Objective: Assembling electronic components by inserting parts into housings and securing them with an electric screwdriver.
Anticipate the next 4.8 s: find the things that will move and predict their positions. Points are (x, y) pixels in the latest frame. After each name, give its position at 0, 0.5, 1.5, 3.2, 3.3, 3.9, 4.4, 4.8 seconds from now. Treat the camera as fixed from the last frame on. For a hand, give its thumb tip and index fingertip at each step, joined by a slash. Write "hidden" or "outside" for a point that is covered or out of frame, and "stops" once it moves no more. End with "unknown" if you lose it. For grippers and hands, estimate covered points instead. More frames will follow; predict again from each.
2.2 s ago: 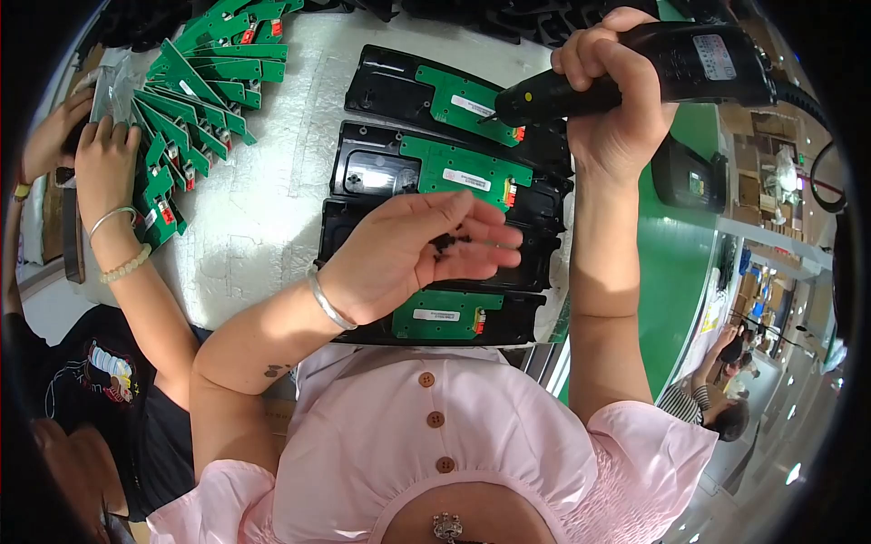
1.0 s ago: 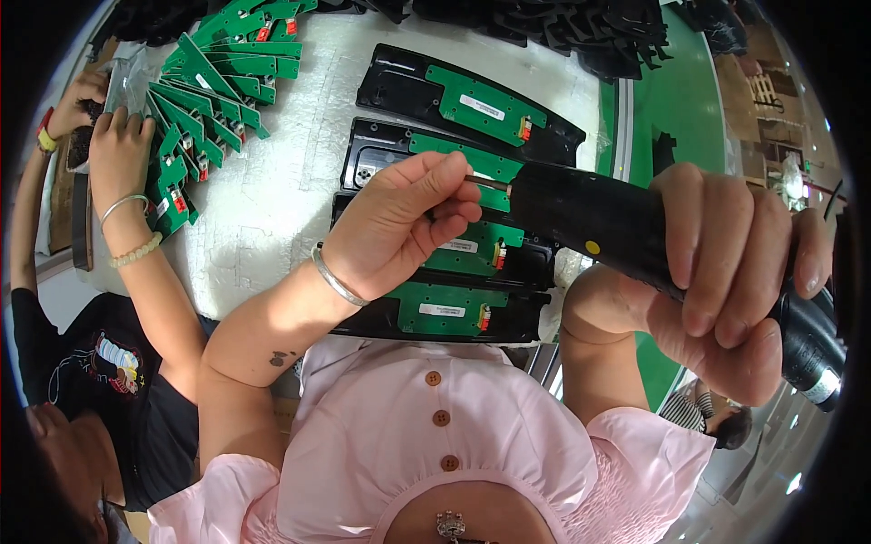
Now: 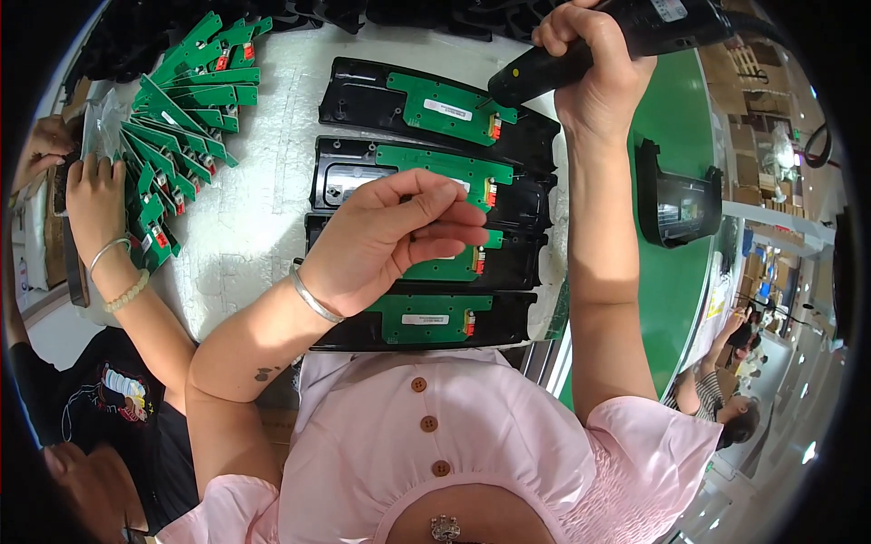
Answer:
black electric screwdriver: (612, 38) (643, 57) (632, 41) (654, 222) (653, 226) (662, 112) (625, 67) (613, 60)
handful of small black screws: (415, 234) (406, 222) (446, 234) (417, 205) (418, 204) (432, 230) (412, 206) hidden
left hand: (435, 185)/(465, 188) (433, 174)/(455, 166) (453, 189)/(496, 198) (410, 147)/(438, 163) (411, 147)/(439, 164) (440, 188)/(483, 192) (444, 190)/(464, 196) (440, 192)/(461, 182)
right hand: (585, 4)/outside (638, 17)/outside outside (764, 348)/(823, 253) (762, 348)/(822, 249) (705, 97)/(702, 61) (613, 38)/(612, 18) (571, 36)/(580, 26)

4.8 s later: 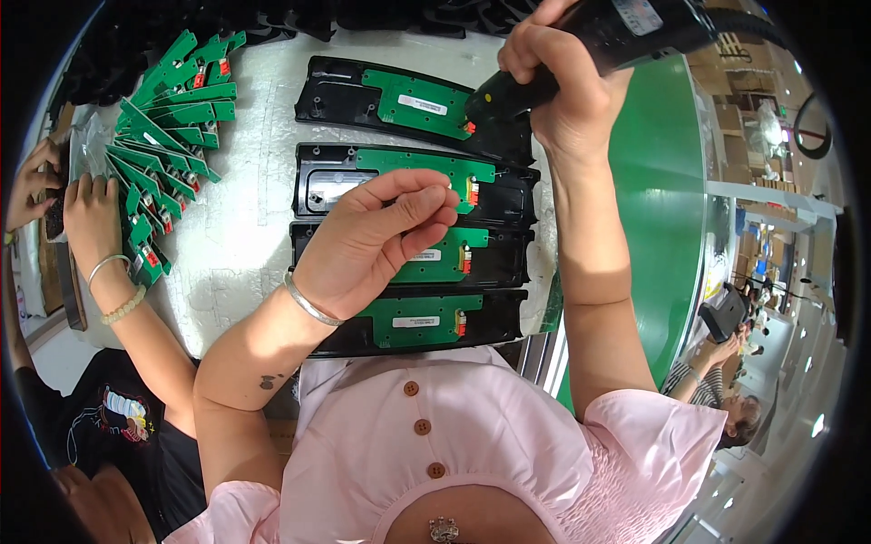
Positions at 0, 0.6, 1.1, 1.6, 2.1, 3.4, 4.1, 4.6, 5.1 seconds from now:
black electric screwdriver: (585, 44) outside (609, 4) (741, 200) (702, 97) (618, 46) (694, 104) (674, 201) (641, 123)
handful of small black screws: hidden hidden hidden hidden hidden (424, 208) (418, 192) (425, 200) (466, 251)
left hand: (423, 190)/(443, 179) (359, 173)/(372, 159) (355, 126)/(385, 123) (370, 133)/(402, 143) (451, 166)/(486, 178) (439, 173)/(460, 165) (420, 136)/(449, 155) (429, 144)/(455, 163) (471, 205)/(503, 224)
right hand: (540, 24)/(549, 13) (450, 47)/(464, 16) (561, 33)/(587, 5) (735, 253)/(765, 200) (673, 51)/(671, 37) (597, 10)/(601, 3) (732, 95)/(732, 48) (771, 295)/(808, 210) (626, 105)/(626, 60)

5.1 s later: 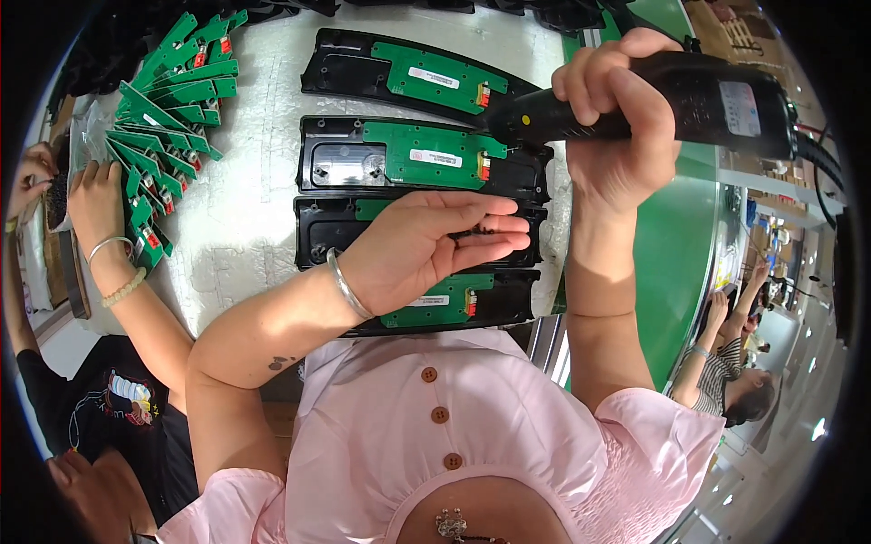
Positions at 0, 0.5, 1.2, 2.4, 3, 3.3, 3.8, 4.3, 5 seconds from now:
black electric screwdriver: (646, 103) (625, 69) (689, 233) (617, 87) (675, 303) (663, 331) (663, 170) (661, 158) (643, 110)
handful of small black screws: (470, 233) (457, 236) (447, 200) (407, 232) (431, 254) (455, 264) (477, 316) (471, 304) (442, 299)
left hand: (473, 186)/(506, 205) (489, 193)/(507, 201) (452, 141)/(472, 156) (451, 222)/(468, 220) (446, 203)/(472, 201) (455, 211)/(492, 225) (499, 284)/(527, 281) (484, 255)/(511, 269) (453, 250)/(477, 263)
right hand: (630, 84)/(630, 38) (566, 41)/(575, 17) (777, 348)/(827, 280) (568, 55)/(584, 38) (743, 415)/(804, 364) (711, 410)/(775, 377) (636, 152)/(642, 108) (617, 142)/(622, 111) (630, 80)/(629, 52)

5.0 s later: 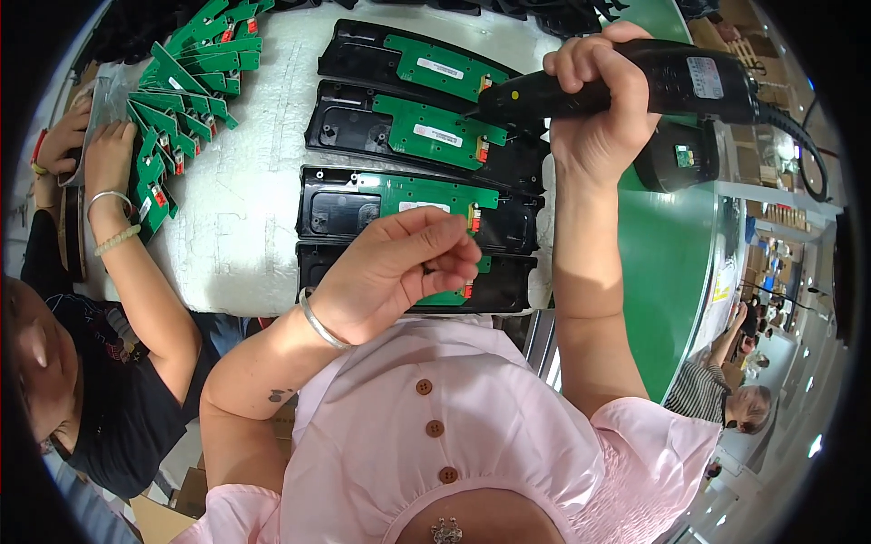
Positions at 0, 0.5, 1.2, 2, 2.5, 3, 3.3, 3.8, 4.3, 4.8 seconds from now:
black electric screwdriver: (623, 82) (648, 159) (646, 230) (681, 200) (766, 267) (660, 271) (711, 170) (667, 112) (652, 82) (665, 261)
handful of small black screws: (430, 268) (422, 197) (421, 221) (451, 217) hidden hidden hidden (427, 262) (428, 251) (437, 236)
left hand: (442, 218)/(467, 234) (418, 145)/(454, 146) (428, 169)/(453, 168) (458, 170)/(492, 176) (418, 188)/(428, 194) (408, 197)/(462, 190) (425, 236)/(452, 228) (437, 219)/(456, 217) (439, 211)/(458, 203) (441, 186)/(466, 185)
right hand: (608, 54)/(606, 30) (738, 179)/(749, 114) (741, 323)/(783, 259) (747, 231)/(764, 177) (732, 286)/(754, 214) (617, 237)/(657, 197) (679, 130)/(693, 109) (645, 87)/(647, 65) (611, 55)/(617, 47) (746, 400)/(806, 328)

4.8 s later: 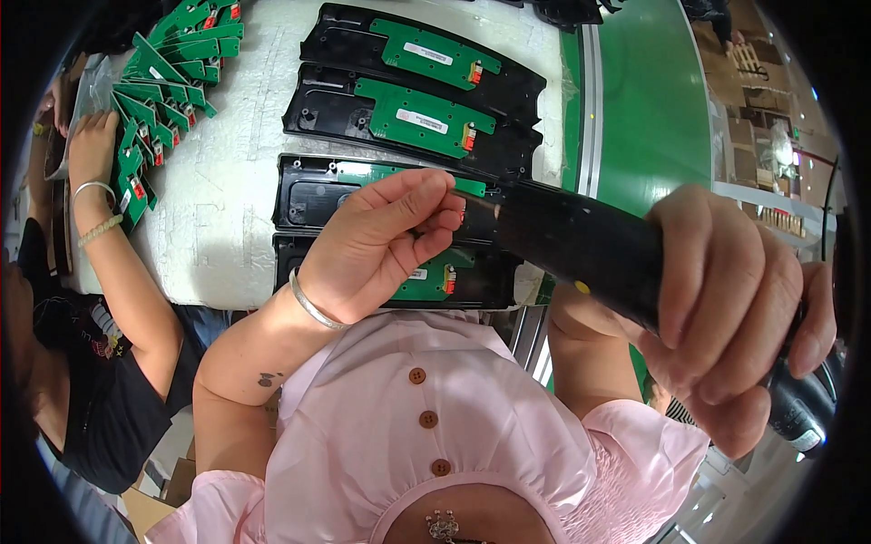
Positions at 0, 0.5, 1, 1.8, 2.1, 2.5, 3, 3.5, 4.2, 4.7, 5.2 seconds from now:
black electric screwdriver: (660, 272) (606, 90) (542, 40) (612, 222) (574, 210) (513, 2) outside outside (545, 87) outside outside
handful of small black screws: (415, 233) (421, 248) (379, 259) (356, 228) (361, 219) (388, 277) (339, 233) (325, 200) (393, 210) (363, 227) (356, 214)
left hand: (419, 180)/(447, 179) (413, 204)/(461, 209) (398, 214)/(418, 225) (355, 172)/(388, 166) (347, 165)/(396, 169) (393, 232)/(438, 229) (377, 212)/(397, 212) (357, 177)/(380, 166) (373, 148)/(430, 153) (365, 169)/(417, 183) (361, 158)/(398, 173)
right hand: (740, 429)/(809, 356) (579, 73)/outside (493, 41)/outside (773, 390)/(833, 268) (744, 363)/(823, 253) outside (443, 4)/outside (398, 13)/outside (720, 175)/(763, 77) outside outside

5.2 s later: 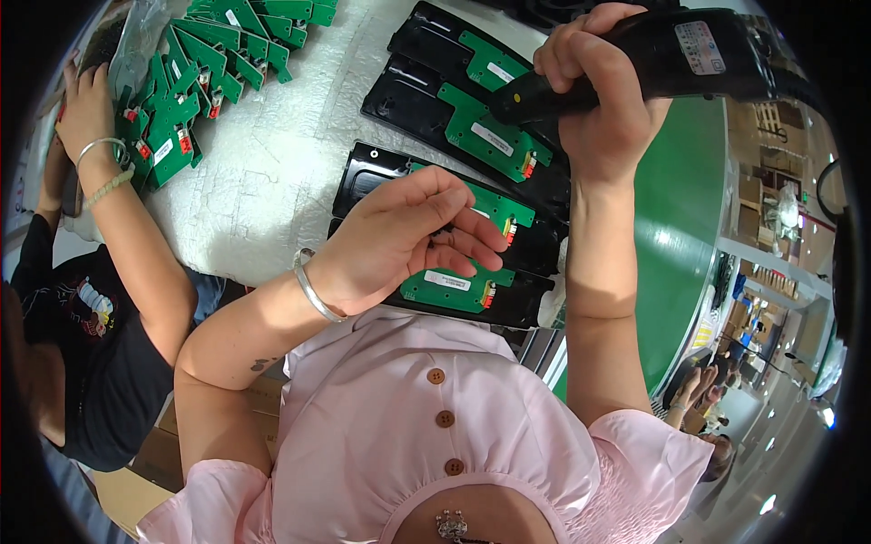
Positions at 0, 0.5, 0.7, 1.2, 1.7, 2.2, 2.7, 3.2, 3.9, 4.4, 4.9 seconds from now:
black electric screwdriver: (637, 63) (699, 247) (697, 235) (669, 69) (643, 31) (708, 204) (688, 198) (622, 7) (714, 113) (676, 325) (640, 240)
handful of small black screws: (441, 237) (444, 206) (460, 201) (457, 235) (430, 186) (431, 169) (423, 189) (431, 217) (411, 199) (430, 238) (429, 307)
left hand: (459, 184)/(488, 207) (464, 145)/(483, 154) (467, 139)/(496, 156) (471, 189)/(505, 200) (465, 173)/(484, 175) (436, 118)/(465, 124) (431, 122)/(471, 146) (444, 171)/(483, 181) (427, 139)/(451, 141) (446, 185)/(482, 201) (453, 277)/(483, 282)
right hand: (592, 26)/(605, 17) (780, 365)/(818, 304) (777, 350)/(813, 295) (648, 20)/(650, 9) outside unknown

